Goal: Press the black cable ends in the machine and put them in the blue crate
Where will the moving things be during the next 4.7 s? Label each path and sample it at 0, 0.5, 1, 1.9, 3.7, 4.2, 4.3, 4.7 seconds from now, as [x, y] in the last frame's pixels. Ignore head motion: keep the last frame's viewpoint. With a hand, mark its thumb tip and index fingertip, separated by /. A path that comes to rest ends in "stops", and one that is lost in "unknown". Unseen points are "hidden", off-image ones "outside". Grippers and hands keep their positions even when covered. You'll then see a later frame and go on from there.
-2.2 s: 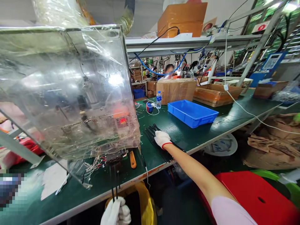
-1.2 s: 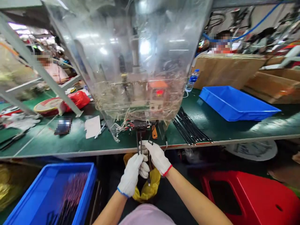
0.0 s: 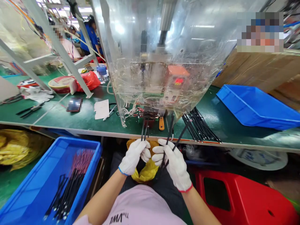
pair of black cables: [144, 134] [131, 164] [136, 155] [135, 154] [135, 159] [137, 170] [137, 168] [138, 159]
pair of black cables: [172, 142] [149, 145] [148, 141] [148, 136] [147, 133] stops
left hand: [147, 142]/[149, 147] [134, 165]/[135, 171] [139, 150]/[142, 150] [137, 154]/[139, 157] [133, 171]/[135, 177] [134, 182]/[135, 180] unknown
right hand: [163, 145]/[159, 141] [144, 136]/[142, 133] [146, 130]/[144, 140] [147, 124]/[145, 133] [146, 148]/[143, 153] unknown

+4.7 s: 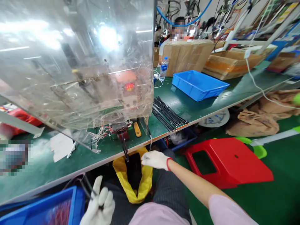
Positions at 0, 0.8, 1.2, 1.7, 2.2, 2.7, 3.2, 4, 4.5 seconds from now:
pair of black cables: [126, 182] [116, 162] [115, 164] [113, 209] [114, 188] [108, 189] [108, 190] [113, 200] [115, 199]
pair of black cables: [125, 149] [125, 147] [123, 149] [120, 192] [121, 180] [114, 178] [115, 179] [125, 190] [128, 186]
pair of black cables: hidden [163, 109] [167, 114] [131, 165] [130, 160] [128, 149] stops
right hand: [143, 161]/[143, 160] [161, 103]/[159, 102] [162, 131]/[160, 128] [125, 163]/[127, 159] [120, 149]/[121, 159] [119, 138]/[119, 147] [119, 138]/[118, 146] [129, 170]/[125, 186] [130, 165]/[127, 172]

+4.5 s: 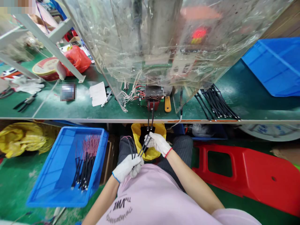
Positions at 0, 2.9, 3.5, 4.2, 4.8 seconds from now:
pair of black cables: [133, 151] [109, 163] hidden hidden hidden
pair of black cables: [150, 119] [150, 119] [150, 119] [154, 117] [144, 139]
pair of black cables: hidden hidden hidden [206, 102] [174, 122]
left hand: [142, 156]/[142, 164] [122, 167]/[125, 171] [146, 120]/[146, 114] [158, 130]/[161, 130] [142, 159]/[144, 165]
right hand: [149, 133]/[145, 137] [155, 125]/[158, 126] [201, 105]/[199, 105] [198, 89]/[198, 90] [171, 126]/[171, 121]

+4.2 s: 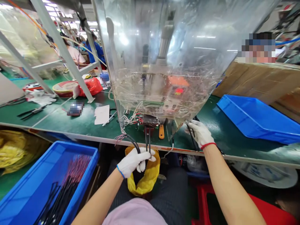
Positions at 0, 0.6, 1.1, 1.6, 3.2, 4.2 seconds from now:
pair of black cables: [148, 141] [137, 164] [135, 161] [133, 160] [133, 175] [135, 179]
pair of black cables: [193, 134] [165, 148] [147, 150] [149, 148] [144, 143] [144, 143]
left hand: [151, 154]/[154, 155] [132, 186]/[133, 195] [139, 165]/[140, 165] [135, 162]/[139, 162] [129, 187]/[127, 198] [121, 200]/[116, 211]
right hand: [185, 123]/[185, 123] [162, 150]/[162, 147] [145, 137]/[147, 135] [146, 134]/[144, 141] [140, 157]/[138, 159] [145, 154]/[146, 154]

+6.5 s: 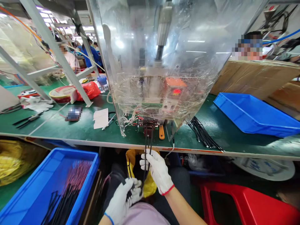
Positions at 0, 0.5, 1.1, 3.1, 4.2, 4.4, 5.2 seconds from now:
pair of black cables: [130, 174] [137, 163] [129, 167] [127, 186] hidden hidden hidden
pair of black cables: [147, 156] [149, 151] [148, 146] [146, 144] [146, 144] [146, 144] [148, 142]
left hand: [134, 180]/[134, 181] [140, 165]/[143, 164] [133, 169]/[135, 168] [125, 198]/[126, 206] [115, 188]/[116, 180] [125, 170]/[124, 159] [150, 151]/[150, 152]
right hand: [145, 153]/[145, 150] [145, 138]/[145, 146] [146, 131]/[144, 137] unknown

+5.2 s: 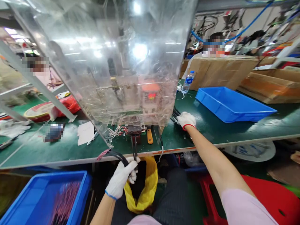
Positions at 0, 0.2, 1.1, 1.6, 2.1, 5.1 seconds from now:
pair of black cables: [135, 150] [135, 150] [125, 185] [124, 172] [121, 174] hidden
pair of black cables: [178, 117] [195, 92] [136, 168] [137, 156] [137, 154] [138, 151]
left hand: [137, 160]/[139, 160] [140, 164]/[143, 165] [129, 188]/[131, 190] [128, 174]/[131, 175] [124, 177]/[127, 178] [109, 208]/[110, 199]
right hand: [179, 117]/[181, 118] [190, 99]/[188, 98] [131, 155]/[132, 153] [133, 142]/[131, 151] [133, 141]/[130, 147] [144, 163]/[146, 166]

